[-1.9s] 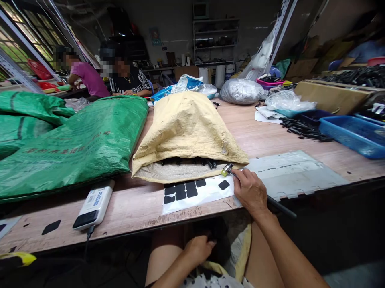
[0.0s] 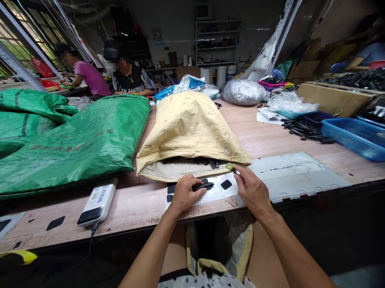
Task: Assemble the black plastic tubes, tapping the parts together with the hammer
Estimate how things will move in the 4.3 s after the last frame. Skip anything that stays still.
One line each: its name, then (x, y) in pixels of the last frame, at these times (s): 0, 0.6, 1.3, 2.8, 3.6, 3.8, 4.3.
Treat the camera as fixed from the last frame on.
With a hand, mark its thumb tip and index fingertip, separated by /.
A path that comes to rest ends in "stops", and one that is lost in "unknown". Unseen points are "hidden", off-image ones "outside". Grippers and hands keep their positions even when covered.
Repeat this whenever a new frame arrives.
small hammer with yellow tip and black handle: (234, 170) (209, 185) (226, 175) stops
black plastic tube: hidden hidden hidden hidden (214, 162) (214, 162) (207, 184)
left hand: (204, 189)/(204, 186) (204, 188)/(205, 185) (201, 189)/(202, 184) (211, 251)/(213, 243) (208, 164)/(215, 163) (209, 163)/(212, 162) (210, 190)/(211, 185)
right hand: (237, 176)/(232, 167) (216, 189)/(209, 181) (230, 179)/(226, 173) (230, 180)/(229, 175) stops

